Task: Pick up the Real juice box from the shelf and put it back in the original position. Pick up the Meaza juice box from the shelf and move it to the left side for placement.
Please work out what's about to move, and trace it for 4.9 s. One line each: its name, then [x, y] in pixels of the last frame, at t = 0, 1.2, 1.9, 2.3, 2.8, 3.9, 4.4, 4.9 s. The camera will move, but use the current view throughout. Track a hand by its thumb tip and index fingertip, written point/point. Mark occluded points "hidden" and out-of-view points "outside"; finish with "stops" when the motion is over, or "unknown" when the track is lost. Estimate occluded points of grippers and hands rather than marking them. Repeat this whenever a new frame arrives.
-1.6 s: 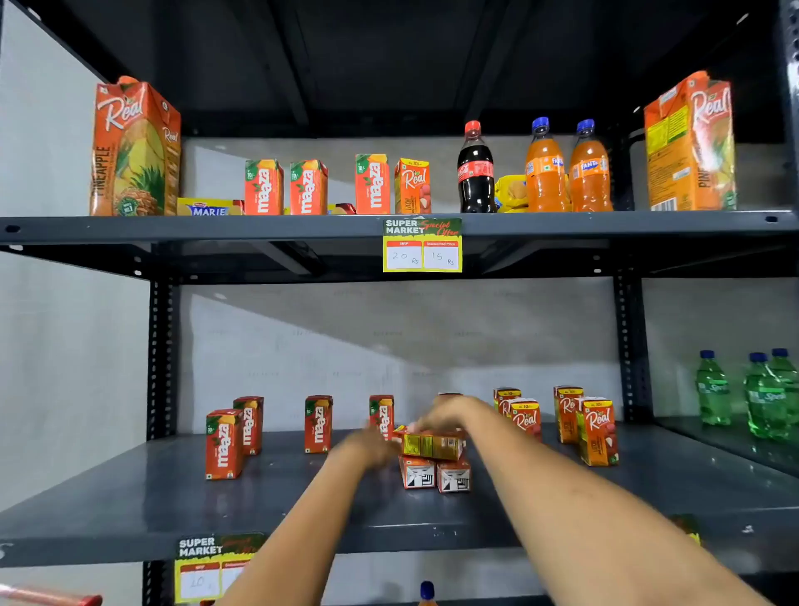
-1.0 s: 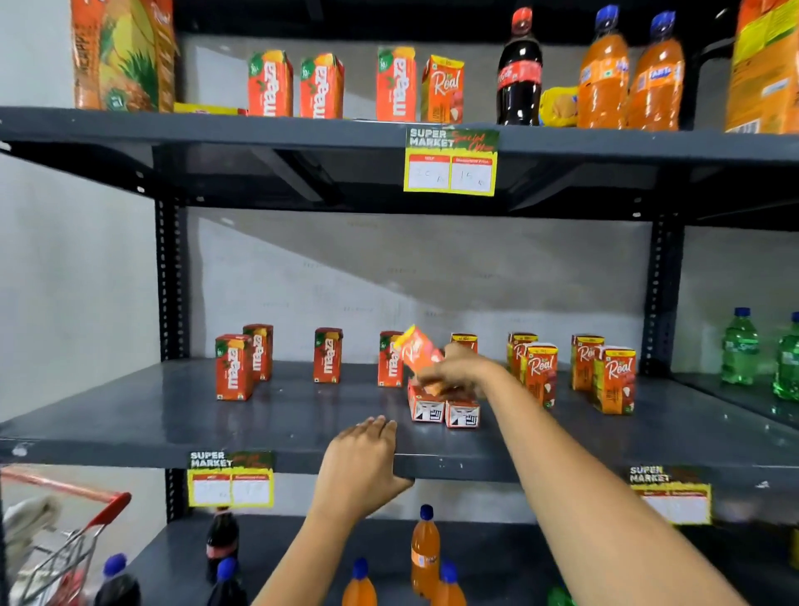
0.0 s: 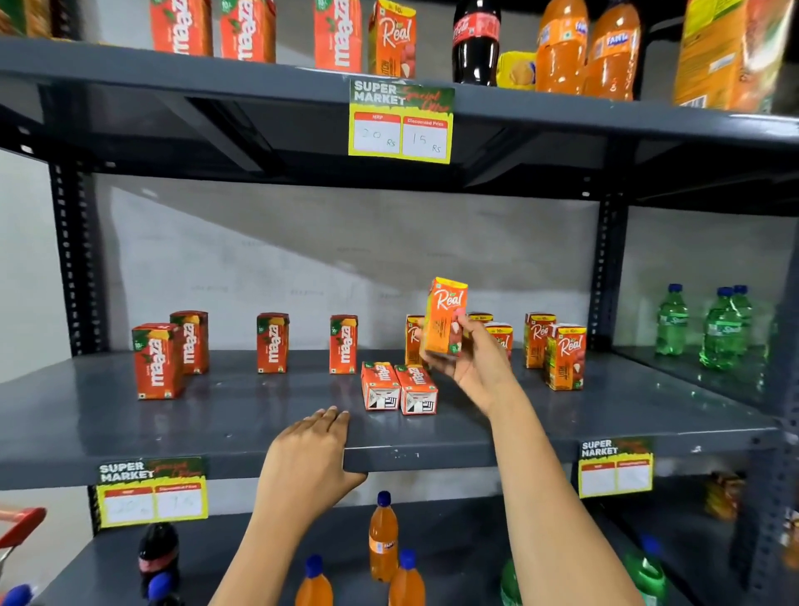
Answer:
small orange Real juice box: [444, 316] [440, 356] stops
red Maaza juice box: [417, 389] [399, 376] [395, 333] [310, 306] [230, 307] [167, 403] [188, 395] [249, 357]
left hand: [353, 499]/[333, 442] [353, 501]/[338, 444] [364, 493]/[345, 431] [291, 483]/[269, 389] [290, 469]/[264, 392] [270, 461]/[254, 408] [297, 468]/[278, 417] [266, 470]/[252, 464]
right hand: [456, 318]/[439, 316] [393, 381]/[406, 375] [414, 341]/[375, 334] [329, 320]/[319, 315] [240, 317]/[240, 317] [192, 388]/[216, 361] [203, 404]/[208, 375] [231, 374]/[276, 352]

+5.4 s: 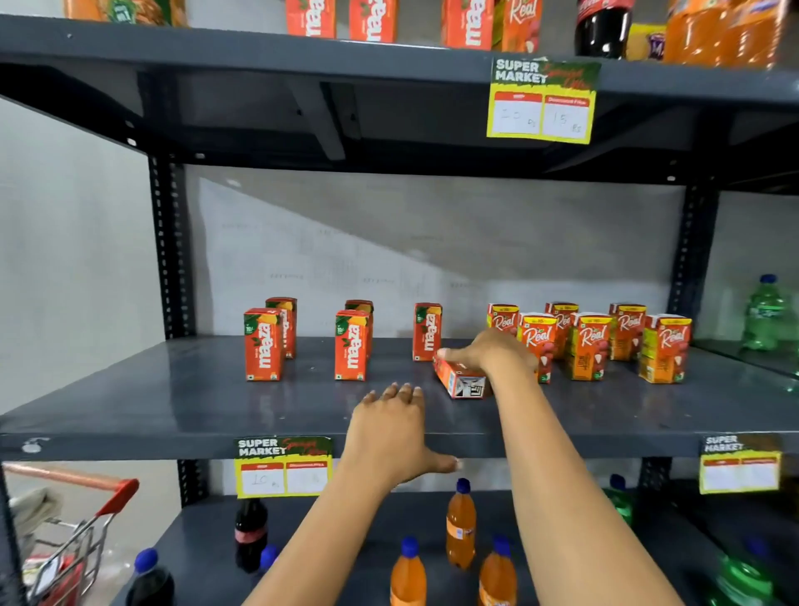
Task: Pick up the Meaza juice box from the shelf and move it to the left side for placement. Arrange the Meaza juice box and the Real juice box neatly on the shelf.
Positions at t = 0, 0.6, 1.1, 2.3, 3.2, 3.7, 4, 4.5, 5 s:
red Maaza juice box: [458, 374] [462, 336] [457, 311] [432, 343] stops
left hand: [461, 454]/[421, 378] [461, 447]/[440, 378] [464, 448]/[442, 380] [377, 373]/[323, 358] [370, 370]/[336, 365] [368, 368]/[336, 363] [365, 372]/[334, 366] [536, 406]/[493, 397] [542, 372]/[497, 364]
right hand: [440, 352]/[484, 355] [440, 335]/[458, 327] [465, 316]/[453, 304] [407, 369]/[455, 357] [414, 372]/[453, 362] [414, 371]/[454, 360] [415, 372]/[455, 360] [544, 390]/[545, 391] [563, 370]/[586, 370]

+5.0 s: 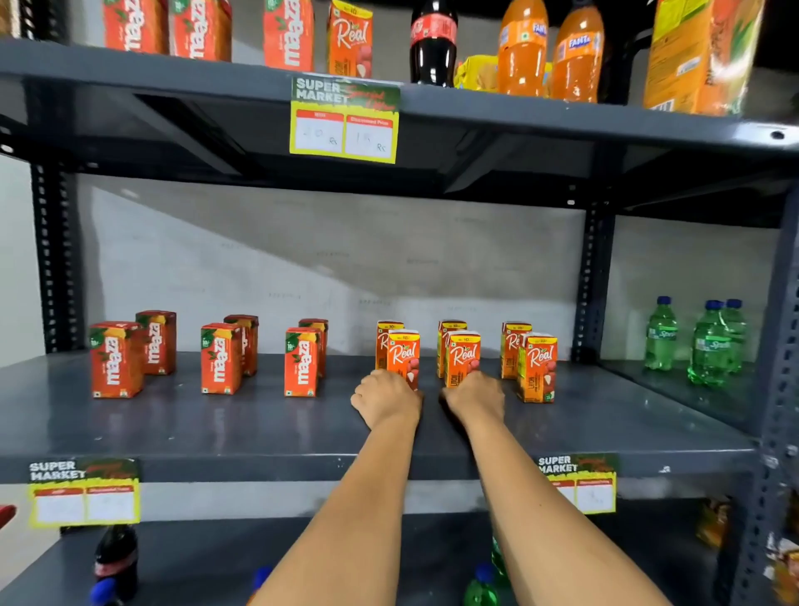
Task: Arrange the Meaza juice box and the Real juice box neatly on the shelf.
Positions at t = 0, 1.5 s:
right hand: [438, 387]/[467, 387] [452, 393]/[510, 373]

